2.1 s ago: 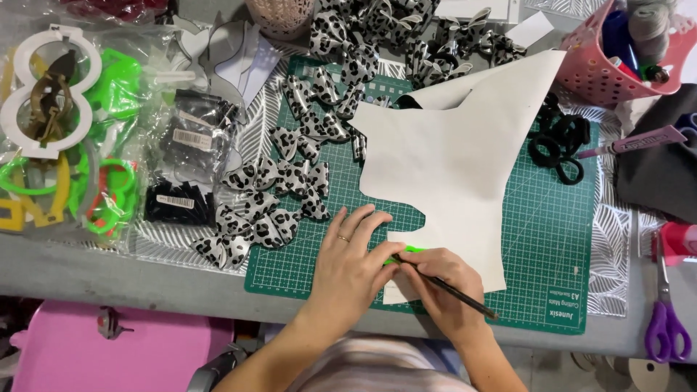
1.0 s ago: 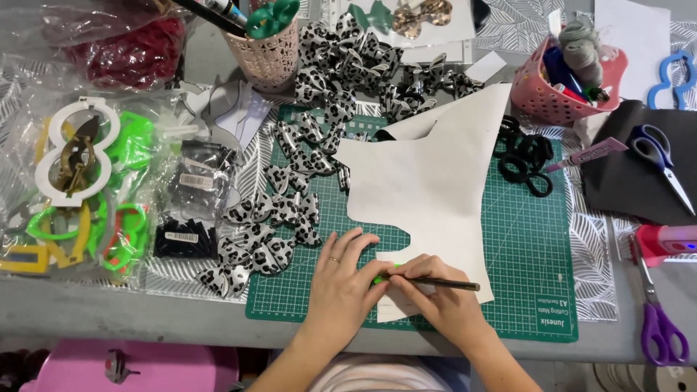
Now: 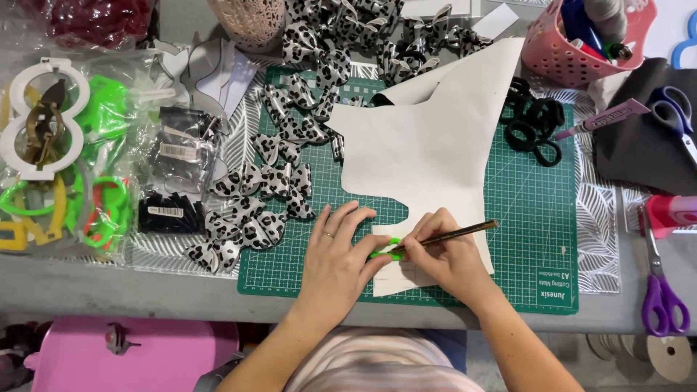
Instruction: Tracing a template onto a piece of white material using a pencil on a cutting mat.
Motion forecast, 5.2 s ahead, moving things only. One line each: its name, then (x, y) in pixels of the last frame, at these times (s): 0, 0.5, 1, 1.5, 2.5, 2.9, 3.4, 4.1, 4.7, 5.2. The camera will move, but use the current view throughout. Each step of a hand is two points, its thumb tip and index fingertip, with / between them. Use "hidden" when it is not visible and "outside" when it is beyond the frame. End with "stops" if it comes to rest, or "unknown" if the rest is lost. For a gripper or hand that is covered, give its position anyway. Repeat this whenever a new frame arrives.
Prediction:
black and gold pencil: (444, 236) (446, 236) (435, 260) (467, 272) (392, 253) (385, 249) (443, 237) (456, 237) (492, 234) (453, 247)
left hand: (391, 256)/(383, 244) (391, 255)/(382, 244) (390, 251)/(384, 241) (395, 250)/(386, 240) (381, 249)/(383, 241) (389, 255)/(381, 242) (396, 251)/(386, 237) (395, 251)/(385, 237) (396, 252)/(386, 236) (396, 258)/(389, 226)
right hand: (409, 241)/(421, 242) (411, 241)/(423, 242) (398, 257)/(409, 251) (420, 250)/(424, 264) (426, 244)/(410, 246) (401, 243)/(405, 246) (412, 243)/(424, 242) (414, 241)/(428, 240) (438, 226)/(442, 219) (422, 248)/(424, 230)

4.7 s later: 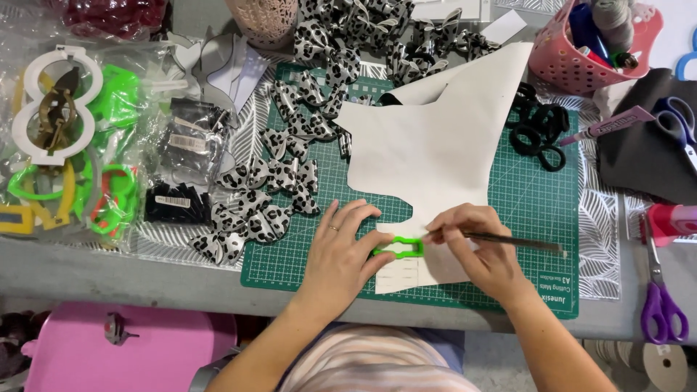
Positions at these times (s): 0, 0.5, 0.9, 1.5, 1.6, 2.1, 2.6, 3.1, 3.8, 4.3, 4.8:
black and gold pencil: (493, 238) (453, 251) (451, 250) (451, 244) (451, 244) (451, 242) (450, 242) (450, 241) (465, 248) (487, 244) (445, 242)
small neon green template: (399, 247) (401, 244) (401, 240) (401, 235) stops
left hand: (396, 254)/(387, 238) (397, 260)/(391, 227) (393, 249)/(392, 228) (391, 241)/(391, 224) (393, 241)/(391, 224) (388, 239)/(390, 224) (389, 237)/(390, 223) (388, 232)/(388, 221) (399, 243)/(392, 226) stops
right hand: (440, 229)/(444, 223) (422, 251)/(425, 233) (418, 246)/(426, 228) (418, 243)/(423, 224) (419, 244)/(423, 224) (418, 241)/(423, 224) (418, 241)/(423, 222) (417, 243)/(422, 222) (439, 247)/(426, 224) (459, 230)/(457, 224) (419, 246)/(419, 226)

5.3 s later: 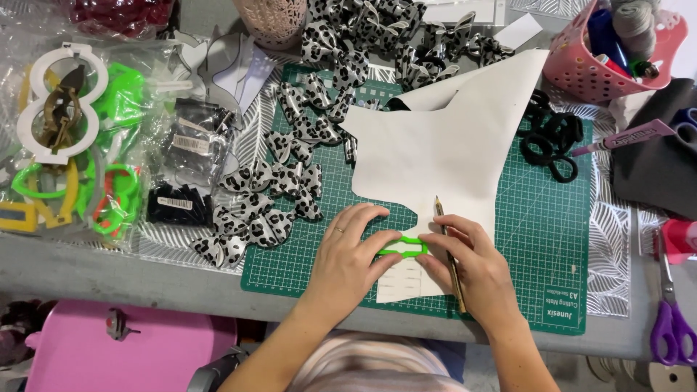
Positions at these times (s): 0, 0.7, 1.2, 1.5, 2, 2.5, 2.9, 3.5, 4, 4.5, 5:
black and gold pencil: (450, 256) (462, 266) (443, 269) (440, 268) (441, 266) (442, 248) (455, 235) (443, 239) (459, 250) (471, 265) (468, 264)
right hand: (423, 258)/(423, 238) (419, 255)/(436, 255) (405, 258)/(417, 255) (403, 257)/(413, 256) (402, 257)/(412, 253) (399, 248)/(415, 249) (410, 239)/(428, 239) (401, 246)/(418, 243) (414, 242)/(431, 245) (428, 249)/(443, 252) (428, 245)/(441, 253)

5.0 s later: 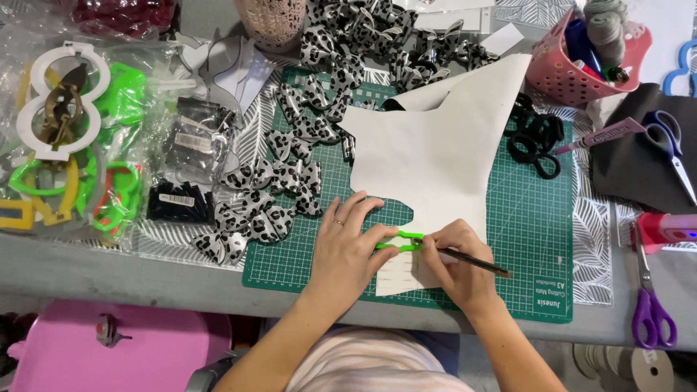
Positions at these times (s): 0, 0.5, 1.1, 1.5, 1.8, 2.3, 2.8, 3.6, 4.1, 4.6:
black and gold pencil: (462, 257) (440, 238) (393, 256) (408, 236) (425, 227) (432, 228) (442, 221) (458, 252) (454, 247) (453, 237)
small neon green template: (400, 241) (399, 240) (384, 243) (393, 240) (395, 238) (397, 236) (399, 238) (409, 249) (405, 237) (402, 230)
left hand: (397, 251)/(393, 232) (398, 249)/(392, 231) (391, 248)/(383, 234) (394, 246)/(388, 232) (394, 248)/(388, 231) (395, 248)/(390, 230) (397, 248)/(391, 230) (405, 257)/(402, 237) (404, 244)/(395, 224) (394, 240)/(389, 218)
right hand: (423, 240)/(436, 247) (419, 237)/(427, 240) (408, 244)/(411, 243) (410, 238)/(415, 242) (409, 239)/(418, 236) (409, 238)/(417, 234) (416, 236)/(423, 232) (429, 262)/(424, 237) (425, 244)/(424, 227) (418, 239)/(421, 218)

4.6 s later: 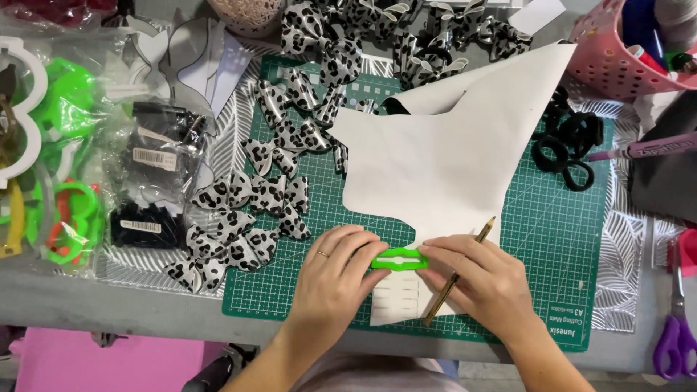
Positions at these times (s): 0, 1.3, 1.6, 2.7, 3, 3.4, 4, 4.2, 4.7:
black and gold pencil: (458, 271) (458, 265) (457, 267) (452, 278) (437, 280) (448, 281) (442, 262) (447, 245) (460, 244)
right hand: (418, 269)/(422, 247) (421, 267)/(419, 244) (421, 269)/(419, 246) (406, 259)/(426, 265) (389, 259)/(406, 264) (404, 264)/(416, 269) (396, 261)/(416, 261) (406, 252)/(425, 248) (415, 247)/(432, 248)

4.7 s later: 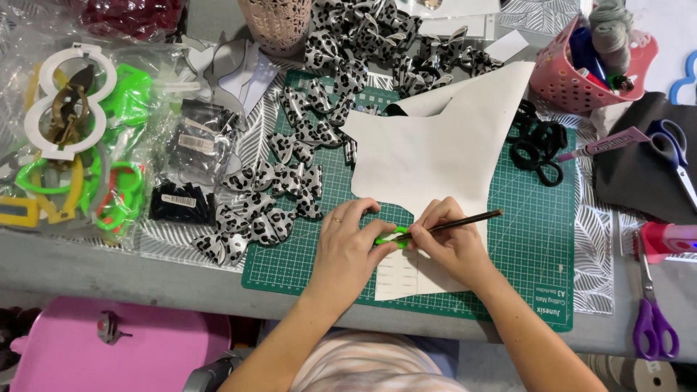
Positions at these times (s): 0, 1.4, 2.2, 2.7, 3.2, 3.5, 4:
black and gold pencil: (450, 224) (460, 255) (396, 259) (394, 239) (408, 235) (413, 230) (445, 219)
right hand: (411, 229)/(426, 229) (425, 240)/(436, 245) (412, 242)/(413, 246) (407, 240)/(414, 239) (409, 241)/(415, 241) (407, 241)/(410, 236) (414, 229)/(420, 225)

